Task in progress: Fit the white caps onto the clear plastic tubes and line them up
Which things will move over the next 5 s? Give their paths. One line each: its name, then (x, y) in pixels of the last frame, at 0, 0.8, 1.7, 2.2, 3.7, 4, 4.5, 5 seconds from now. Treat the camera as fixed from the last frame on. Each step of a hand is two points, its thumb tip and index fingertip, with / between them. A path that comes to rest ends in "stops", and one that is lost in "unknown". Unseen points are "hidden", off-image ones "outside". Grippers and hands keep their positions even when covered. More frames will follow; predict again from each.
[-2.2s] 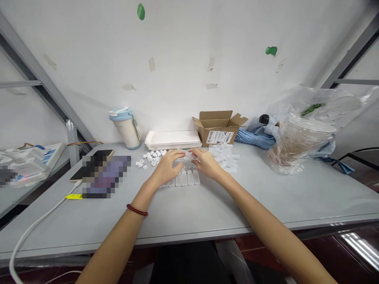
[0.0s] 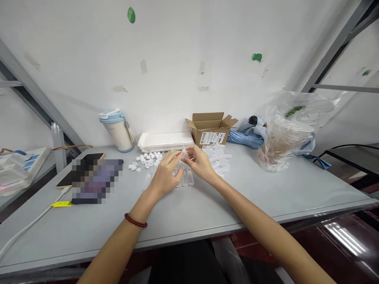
clear plastic tube: (184, 157) (183, 160) (194, 177) stops
clear plastic tube: hidden hidden hidden hidden hidden hidden (211, 167) (189, 161)
left hand: (180, 165)/(187, 153) (185, 164)/(187, 152) (198, 182)/(197, 172) (196, 182)/(195, 172) (183, 161)/(183, 163) (163, 162)/(169, 161) (162, 159)/(167, 155) (174, 162)/(179, 161)
right hand: (182, 158)/(185, 151) (184, 157)/(184, 155) (196, 176)/(201, 177) (198, 176)/(197, 176) (199, 173)/(199, 175) (207, 168)/(208, 170) (215, 177)/(216, 174) (190, 165)/(193, 163)

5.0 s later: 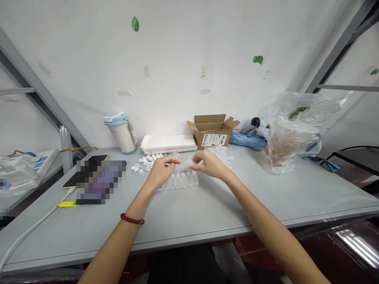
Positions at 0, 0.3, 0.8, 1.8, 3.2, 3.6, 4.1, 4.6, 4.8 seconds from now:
clear plastic tube: (191, 163) (189, 163) (185, 162) (187, 161) (200, 175) stops
left hand: (176, 164)/(181, 163) (181, 162)/(184, 160) (181, 158)/(181, 157) (184, 158)/(185, 158) (201, 182)/(200, 169) (199, 182)/(199, 169) (203, 184)/(198, 168) (167, 159)/(172, 159) (172, 160)/(176, 161)
right hand: (192, 167)/(195, 165) (187, 165)/(189, 162) (184, 165)/(187, 163) (183, 162)/(185, 157) (203, 176)/(204, 180) (202, 176)/(204, 180) (201, 175)/(203, 179) (214, 168)/(208, 163) (215, 171)/(208, 166)

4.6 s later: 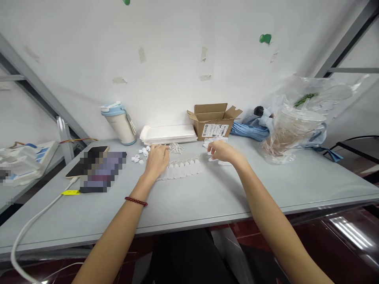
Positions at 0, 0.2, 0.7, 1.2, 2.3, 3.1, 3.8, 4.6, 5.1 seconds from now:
clear plastic tube: hidden (209, 154) (202, 152) (202, 148) (202, 139) (186, 149) (185, 152) (185, 150) (190, 153)
small white nozzle cap: hidden hidden hidden hidden (172, 140) (176, 150) (174, 149) (171, 149) hidden
left hand: (165, 150)/(171, 150) (171, 151)/(176, 151) (170, 154)/(174, 154) (169, 154)/(175, 150) (165, 152)/(175, 138) (181, 151)/(183, 147) (182, 151)/(180, 149) (184, 151)/(181, 150) (187, 157)/(188, 144)
right hand: (213, 158)/(208, 154) (214, 161)/(207, 157) (201, 152)/(199, 151) (199, 148)/(198, 148) (200, 141)/(199, 131) (188, 153)/(184, 145) (186, 156)/(184, 152) (184, 153)/(180, 146) (188, 150)/(185, 150)

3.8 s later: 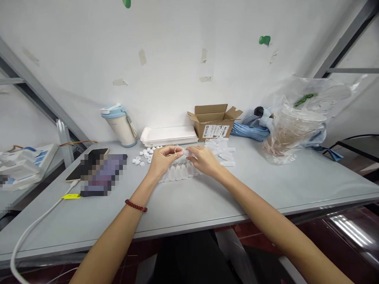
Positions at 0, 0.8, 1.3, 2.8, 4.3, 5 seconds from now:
clear plastic tube: (187, 153) (187, 151) (191, 154) (202, 160) (207, 165) (207, 165)
left hand: (185, 153)/(182, 150) (186, 152)/(183, 152) (190, 159)/(190, 145) (204, 165)/(205, 152) (176, 149)/(180, 147) (174, 149)/(177, 149)
right hand: (188, 157)/(186, 154) (186, 155)/(182, 147) (191, 152)/(187, 151) (201, 158)/(202, 159) (206, 154)/(208, 159) (218, 153)/(211, 152)

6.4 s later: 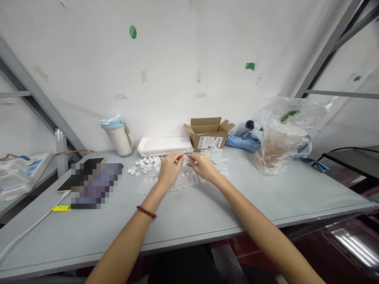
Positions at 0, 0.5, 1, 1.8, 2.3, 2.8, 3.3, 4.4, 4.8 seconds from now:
clear plastic tube: (188, 159) (188, 157) (195, 158) (200, 175) (200, 175) (202, 175) stops
left hand: (182, 157)/(186, 155) (184, 158)/(188, 152) (192, 166)/(196, 160) (204, 182)/(200, 170) (203, 181)/(199, 171) (205, 183)/(201, 167) (204, 183)/(201, 169) (164, 164)/(170, 163) (166, 165)/(171, 165)
right hand: (187, 163)/(185, 159) (186, 163)/(184, 152) (195, 160)/(196, 159) (206, 169)/(210, 169) (206, 173)/(208, 175) (202, 172)/(206, 177) (202, 170)/(206, 176) (223, 178)/(220, 168) (223, 176)/(219, 173)

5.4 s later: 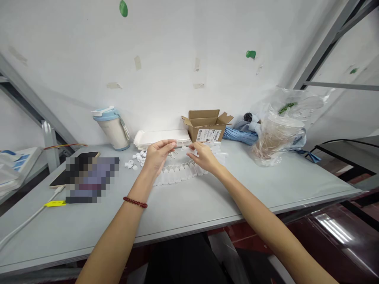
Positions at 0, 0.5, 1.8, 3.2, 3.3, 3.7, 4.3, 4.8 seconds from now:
clear plastic tube: (188, 149) (186, 150) (182, 155) (148, 205) (144, 208) (139, 205) stops
left hand: (176, 144)/(176, 142) (178, 147)/(179, 143) (185, 150)/(183, 152) (147, 216)/(152, 193) (142, 220)/(148, 198) (140, 214)/(148, 195) (151, 190)/(153, 180) (159, 160)/(172, 156)
right hand: (189, 153)/(189, 151) (186, 154)/(185, 151) (185, 156)/(177, 149) (158, 213)/(158, 214) (159, 213)/(159, 213) (158, 212)/(159, 213) (163, 200)/(161, 201) (188, 151)/(186, 154)

